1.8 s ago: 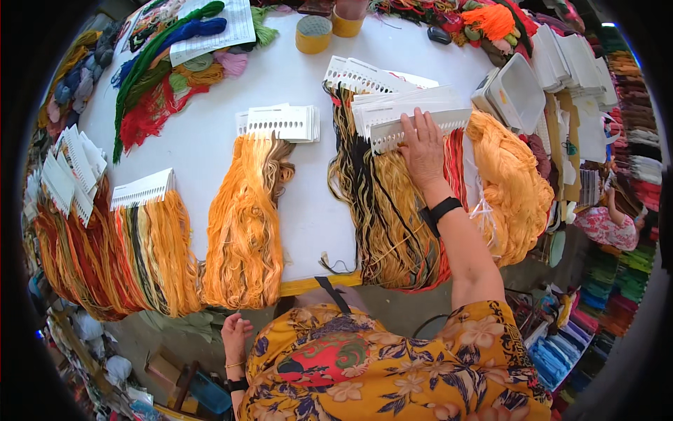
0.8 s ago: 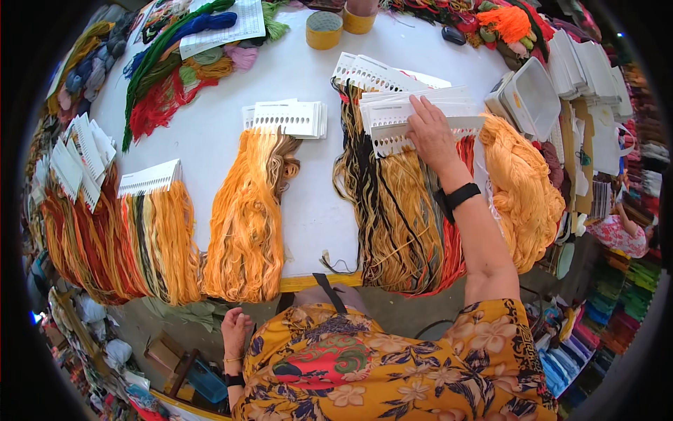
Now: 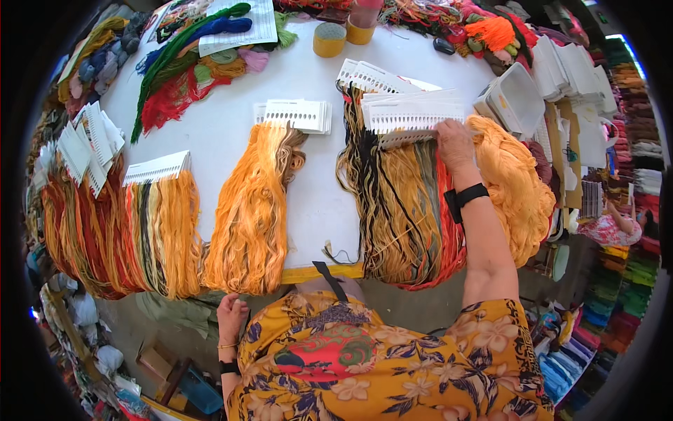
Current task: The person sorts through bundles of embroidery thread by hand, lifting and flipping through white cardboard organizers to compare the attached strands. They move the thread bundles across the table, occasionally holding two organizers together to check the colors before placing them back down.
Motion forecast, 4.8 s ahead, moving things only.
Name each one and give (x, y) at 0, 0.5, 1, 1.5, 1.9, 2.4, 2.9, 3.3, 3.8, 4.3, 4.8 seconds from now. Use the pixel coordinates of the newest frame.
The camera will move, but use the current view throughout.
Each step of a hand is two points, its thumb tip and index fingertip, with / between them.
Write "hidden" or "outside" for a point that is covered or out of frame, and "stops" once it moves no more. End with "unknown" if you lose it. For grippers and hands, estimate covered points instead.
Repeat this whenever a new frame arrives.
long white organizer card with black, tan and red threads: (410, 137) (297, 266) (178, 357) (170, 371) (157, 342) (147, 312) (165, 300) (174, 304) (177, 300) (177, 304) (172, 307)
short white organizer card with orange and brown threads: (293, 117) (293, 117) (293, 117) (293, 117) (293, 117) (293, 117) (293, 117) (293, 117) (285, 115) (280, 118) (242, 166)
left hand: (237, 299)/(238, 296) (229, 332)/(244, 327) (167, 365)/(170, 353) (161, 365)/(158, 363) (150, 339)/(150, 328) (129, 302)/(129, 292) (142, 300)/(142, 286) (151, 302)/(151, 287) (155, 298)/(156, 283) (155, 304)/(155, 288) (151, 308)/(152, 292)
right hand: (438, 135)/(438, 130) (348, 285)/(368, 283) (240, 377)/(250, 365) (226, 400)/(231, 383) (213, 374)/(210, 365) (175, 317)/(182, 310) (222, 226)/(221, 218) (311, 129)/(312, 99) (304, 125)/(304, 123) (300, 126)/(297, 121) (260, 176)/(251, 165)

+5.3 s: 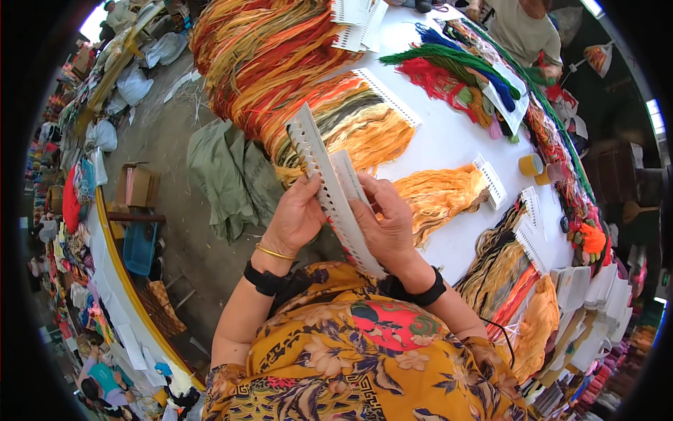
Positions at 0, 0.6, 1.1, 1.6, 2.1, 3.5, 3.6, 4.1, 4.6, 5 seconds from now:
long white organizer card with black, tan and red threads: (331, 195) (145, 232) (196, 142) (302, 120) (314, 121) (313, 121) (310, 119) (255, 123) outside outside
long white organizer card with orange, green and coral threads: (386, 98) (386, 98) (386, 98) (386, 89) (377, 103) (326, 114) (323, 114) (260, 131) (139, 27) hidden
left hand: (315, 174)/(334, 168) (141, 215)/(146, 194) (180, 136)/(192, 117) (275, 111)/(294, 102) (289, 111)/(307, 105) (297, 120)/(309, 113) (296, 119)/(305, 113) (231, 117)/(244, 112) outside outside
right hand: (352, 202)/(354, 177) (320, 193)/(322, 179) (399, 117)/(412, 109) (399, 121)/(405, 117) (399, 127)/(406, 128) (353, 145)/(350, 132) (353, 143)/(349, 132) (354, 112)/(358, 102) (369, 114)/(384, 104) (359, 115)/(375, 102)

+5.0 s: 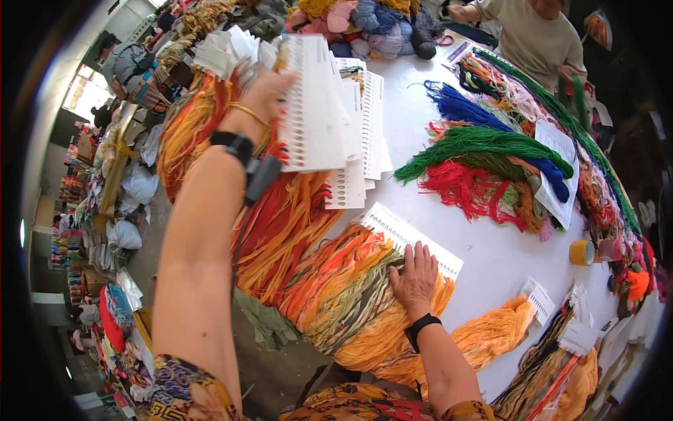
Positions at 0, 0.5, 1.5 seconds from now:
long white organizer card with black, tan and red threads: (310, 105) (319, 119) (341, 112)
left hand: (299, 97)/(301, 92) (306, 88)/(307, 90) (338, 301)/(331, 274)
right hand: (393, 269)/(410, 247) (387, 264)/(406, 241) (572, 345)/(580, 329)

